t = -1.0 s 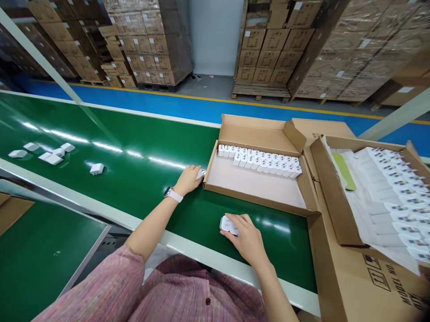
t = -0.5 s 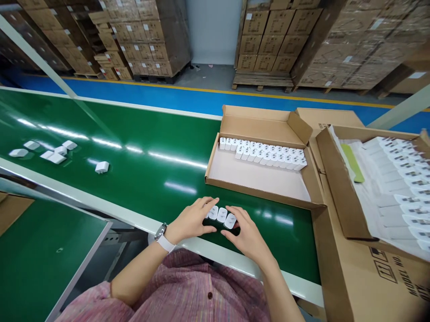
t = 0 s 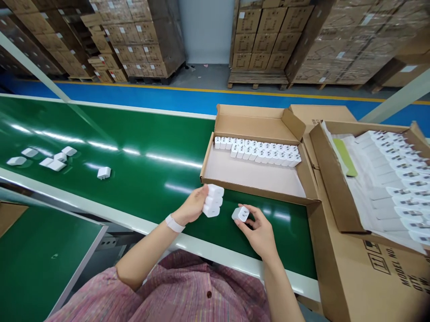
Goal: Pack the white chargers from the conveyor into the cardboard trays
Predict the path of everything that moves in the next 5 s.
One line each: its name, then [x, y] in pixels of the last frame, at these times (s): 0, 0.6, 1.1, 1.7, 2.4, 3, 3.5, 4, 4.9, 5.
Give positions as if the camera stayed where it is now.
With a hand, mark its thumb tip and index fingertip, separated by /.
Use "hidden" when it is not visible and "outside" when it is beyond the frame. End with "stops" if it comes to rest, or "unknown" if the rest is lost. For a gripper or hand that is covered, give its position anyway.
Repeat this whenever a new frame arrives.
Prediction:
white charger: [215, 191] [227, 150] [216, 149] stops
pair of white chargers: [212, 207] [236, 152] [225, 150] stops
white charger: [241, 214] [237, 215] [237, 217] [231, 220] [228, 217] [233, 241] [214, 225] [224, 227] [225, 208] [229, 200]
white charger: [103, 173] [103, 173] [103, 173] [176, 199] [214, 213] [227, 216] [226, 212] [210, 205] [229, 199] [235, 192]
left hand: [212, 188]/[221, 198] [228, 155]/[227, 147] [193, 150]/[189, 141] [184, 204]/[184, 191] [230, 227]/[228, 211] [229, 229]/[230, 197] [227, 220]/[223, 192] [215, 215]/[210, 189] [223, 196]/[224, 205] [232, 193]/[229, 196]
right hand: [236, 222]/[240, 209] [234, 221]/[236, 208] [234, 223]/[235, 209] [229, 228]/[229, 213] [238, 226]/[238, 205] [226, 249]/[223, 221] [229, 225]/[228, 207] [219, 236]/[216, 218] [252, 221]/[256, 209] [248, 221]/[253, 208]

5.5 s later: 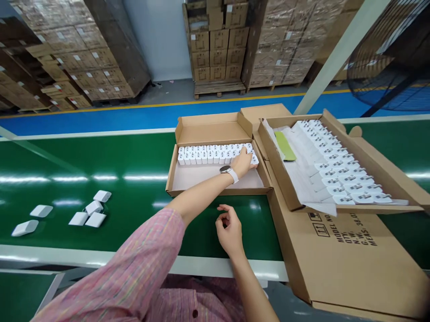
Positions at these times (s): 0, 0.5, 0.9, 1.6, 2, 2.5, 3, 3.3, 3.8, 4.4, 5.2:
white charger: [94, 207] [94, 207] [94, 207] [94, 207] [126, 210] [133, 211] [139, 210] [152, 226] [161, 230] [172, 227] [186, 213]
white charger: [95, 219] [95, 219] [95, 219] [95, 219] [95, 219] [95, 219] [136, 236] [151, 228] [156, 232] [168, 228] [182, 214]
white charger: [79, 218] [79, 218] [79, 218] [79, 218] [79, 218] [79, 218] [79, 218] [79, 218] [134, 227] [148, 226] [168, 209]
white charger: [102, 196] [102, 196] [102, 196] [102, 196] [102, 196] [102, 196] [102, 196] [102, 196] [102, 196] [142, 222] [169, 212]
left hand: [256, 167]/[252, 161] [221, 193]/[226, 189] [198, 206]/[204, 203] [168, 203]/[169, 198] [142, 208]/[137, 210] [148, 212]/[153, 203] [153, 212]/[160, 203] [167, 226]/[174, 218] [167, 233]/[173, 220] [170, 230]/[174, 210] [204, 225]/[201, 218]
right hand: [219, 222]/[218, 209] [218, 221]/[217, 211] [220, 218]/[219, 213] [221, 218]/[222, 213] [215, 222]/[214, 217] [168, 235]/[156, 224] [172, 235]/[160, 229] [183, 231]/[176, 217] [187, 237]/[179, 225] [193, 237]/[190, 220] [216, 225]/[214, 208]

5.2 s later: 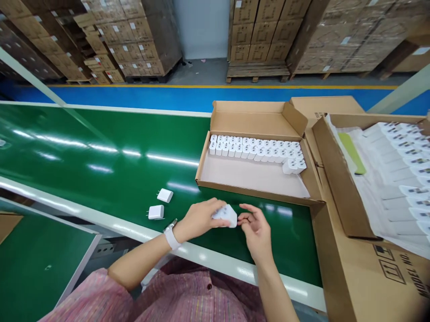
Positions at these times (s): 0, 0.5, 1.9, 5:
white charger: [227, 214] [273, 164] hidden hidden
white charger: [232, 218] [283, 167] hidden hidden
white charger: [222, 212] [268, 162] hidden hidden
white charger: [216, 212] [262, 163] hidden hidden
white charger: [165, 195] [165, 195] [206, 203] hidden
white charger: [156, 212] hidden [199, 224] hidden
left hand: [231, 223]/[226, 213] [274, 168]/[262, 166] [196, 233]/[200, 222] [188, 206]/[189, 210]
right hand: [242, 225]/[242, 207] [242, 221]/[241, 208] [210, 213]/[198, 204] [201, 237]/[187, 225]

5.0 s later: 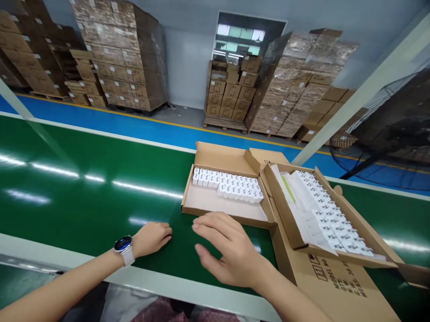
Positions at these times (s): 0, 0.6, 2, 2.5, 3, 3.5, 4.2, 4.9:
left hand: [170, 235]/[169, 240] [159, 247]/[161, 244] [157, 245]/[165, 246] [156, 245]/[166, 245] [159, 249]/[169, 248] [159, 248]/[169, 248] [160, 251]/[172, 250] [161, 254]/[174, 251]
right hand: [199, 245]/[189, 234] [223, 250]/[214, 246] [225, 247]/[213, 236] [219, 242]/[215, 222] [215, 234]/[216, 213] [220, 232]/[218, 222] [229, 231]/[227, 224] [233, 231]/[229, 223]

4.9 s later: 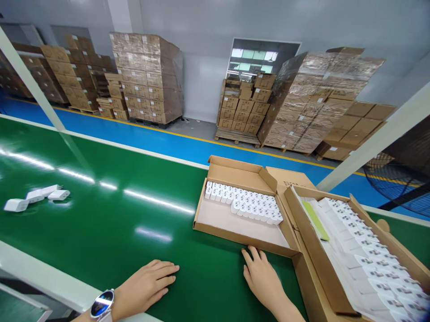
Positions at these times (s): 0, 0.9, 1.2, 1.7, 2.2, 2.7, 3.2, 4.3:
right hand: [248, 267]/[242, 254] [253, 269]/[243, 252] stops

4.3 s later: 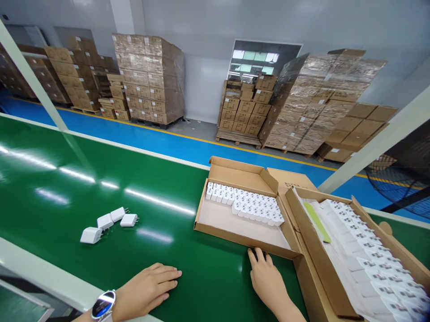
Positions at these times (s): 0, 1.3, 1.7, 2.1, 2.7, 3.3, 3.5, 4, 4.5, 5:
white charger: [129, 220] [201, 294] [204, 297] [203, 301] [209, 306] [221, 296] [226, 291] [224, 289] [222, 292] [231, 297]
white charger: [91, 235] [181, 282] [197, 294] [195, 296] [199, 299] [205, 291] [188, 287] [230, 204] stops
white charger: [118, 214] [118, 214] [118, 214] [182, 285] [189, 295] [198, 287] [191, 272] [224, 202] stops
white charger: [105, 221] [105, 221] [105, 221] [105, 221] [174, 289] [191, 289] [195, 257] [210, 224] [219, 203] [219, 203]
left hand: [166, 297]/[179, 294] [185, 295]/[195, 265] [168, 260]/[173, 239] [174, 299]/[189, 273] [172, 305]/[171, 290] [212, 296]/[204, 281] [186, 247]/[198, 269] [230, 213]/[228, 204] [243, 256]/[232, 239] [226, 308]/[228, 294]
right hand: [257, 271]/[248, 253] [200, 302]/[195, 281] [197, 306]/[196, 279] [194, 309]/[192, 291] [199, 315]/[196, 289] [217, 309]/[219, 285] [221, 304]/[226, 281] [222, 301]/[220, 280] [247, 285]/[240, 271] [255, 283]/[251, 278]

